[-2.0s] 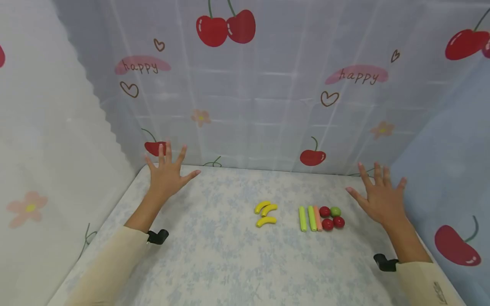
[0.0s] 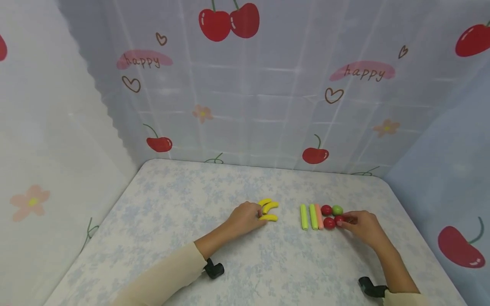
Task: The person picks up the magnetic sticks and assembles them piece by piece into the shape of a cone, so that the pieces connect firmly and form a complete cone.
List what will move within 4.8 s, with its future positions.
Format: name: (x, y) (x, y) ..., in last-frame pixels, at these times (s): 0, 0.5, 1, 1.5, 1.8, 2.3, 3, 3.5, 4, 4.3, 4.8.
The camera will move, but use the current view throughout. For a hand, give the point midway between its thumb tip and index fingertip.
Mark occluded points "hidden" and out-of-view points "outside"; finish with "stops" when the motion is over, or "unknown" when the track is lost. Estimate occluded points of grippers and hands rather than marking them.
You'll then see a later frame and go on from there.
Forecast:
yellow curved magnetic stick: (269, 218) (266, 215) (262, 216) (261, 224) (261, 225) (256, 242) (249, 243) stops
red magnetic ball: (340, 220) (343, 221) (326, 221) (290, 229) (278, 230) (271, 231) (263, 232) stops
left hand: (266, 221) (262, 219) (259, 221) (258, 229) (259, 232) (261, 235) (257, 236) stops
right hand: (343, 221) (345, 221) (328, 222) (292, 230) (281, 231) (272, 232) (265, 233) (271, 225) (275, 206) (271, 209) (268, 213)

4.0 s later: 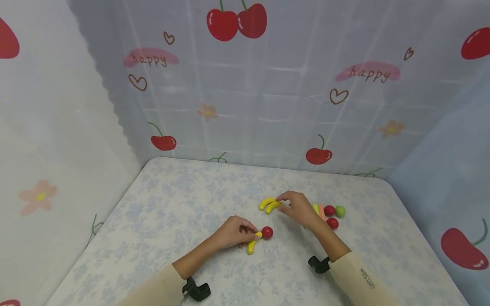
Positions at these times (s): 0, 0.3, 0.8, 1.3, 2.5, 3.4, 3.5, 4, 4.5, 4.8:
yellow curved magnetic stick: (253, 242) (252, 242) (252, 242) (253, 241) (253, 244) (254, 255) stops
yellow curved magnetic stick: (273, 206) (273, 206) (270, 210) (275, 216) (281, 234) (272, 231) stops
red magnetic ball: (267, 232) (267, 232) (267, 232) (267, 232) (267, 232) (258, 236) stops
right hand: (279, 205) (274, 209) (272, 212) (275, 218) (281, 238) (272, 233) (271, 232) (273, 227) (310, 206) (333, 199)

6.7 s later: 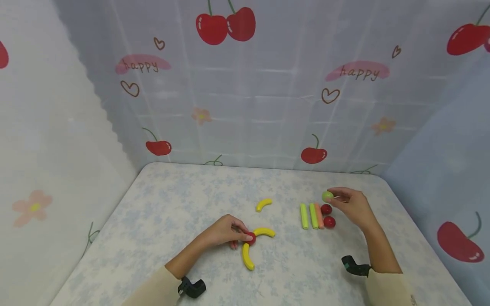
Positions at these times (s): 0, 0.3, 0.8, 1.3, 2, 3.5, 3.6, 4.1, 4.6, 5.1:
yellow curved magnetic stick: (264, 231) (264, 231) (264, 231) (258, 228) (256, 226) (250, 229) stops
yellow curved magnetic stick: (263, 202) (263, 202) (263, 202) (263, 202) (263, 202) (263, 202) (263, 202) (263, 205) (269, 211) (276, 214)
red magnetic ball: (250, 238) (248, 238) (245, 236) (242, 243) stops
green magnetic ball: (328, 196) (307, 202) (289, 214) (281, 220) (273, 229) (264, 226) stops
left hand: (252, 238) (250, 239) (247, 237) (251, 228) stops
right hand: (328, 195) (308, 201) (291, 214) (283, 220) (275, 228) (268, 204) (267, 203) (264, 206) (271, 213) (276, 214)

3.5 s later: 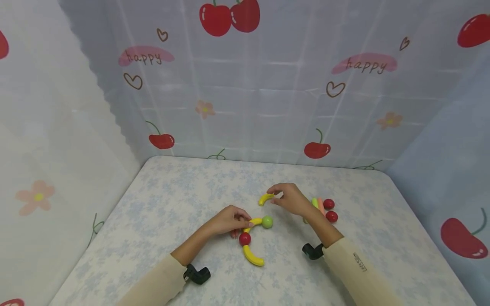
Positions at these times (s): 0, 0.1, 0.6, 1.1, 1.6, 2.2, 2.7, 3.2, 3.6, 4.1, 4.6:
yellow curved magnetic stick: (252, 258) (252, 258) (252, 258) (252, 258) (252, 258) (252, 258) (252, 256) (258, 256) (266, 258) stops
yellow curved magnetic stick: (253, 223) (253, 223) (252, 222) (252, 222) (251, 222) (250, 221) (250, 220) (247, 223) (246, 229) stops
yellow curved magnetic stick: (266, 197) (266, 197) (266, 199) (272, 206) (279, 209) (279, 231) (275, 230) (274, 225) stops
green magnetic ball: (267, 222) (267, 222) (267, 222) (267, 222) (267, 222) (267, 222) (264, 219) (260, 216) (256, 218) stops
left hand: (255, 225) (255, 225) (254, 224) (254, 223) (253, 223) (253, 223) (253, 221) (252, 223) (247, 225) (265, 211) (269, 219)
right hand: (271, 199) (270, 197) (267, 201) (274, 208) (279, 209) (278, 231) (276, 231) (272, 225) (273, 220) (281, 246) (266, 262)

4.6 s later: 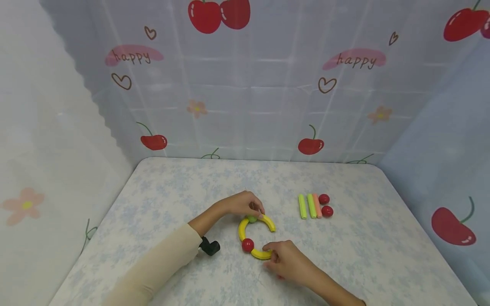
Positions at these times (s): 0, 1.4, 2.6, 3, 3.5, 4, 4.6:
yellow curved magnetic stick: (262, 254) (274, 230) stops
yellow curved magnetic stick: (242, 228) (255, 250) stops
yellow curved magnetic stick: (268, 221) (250, 222) stops
red magnetic ball: (247, 245) (272, 248) stops
green magnetic ball: (252, 218) (242, 236) stops
red magnetic ball: (327, 211) (327, 211) (327, 211) (327, 211) (326, 211) (324, 208) (275, 210)
left hand: (265, 217) (252, 225) stops
right hand: (264, 259) (271, 234) (318, 190) (333, 203) (330, 212) (325, 208) (277, 212)

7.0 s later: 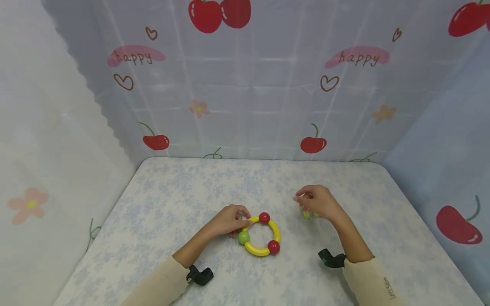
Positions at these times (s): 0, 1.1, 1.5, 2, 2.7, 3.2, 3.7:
pink straight magnetic stick: hidden (320, 204) (319, 205) (319, 205) (306, 195) (291, 194) (274, 200)
right hand: (297, 199) (327, 210) (323, 211) (324, 212) (308, 202) (293, 201) (275, 207)

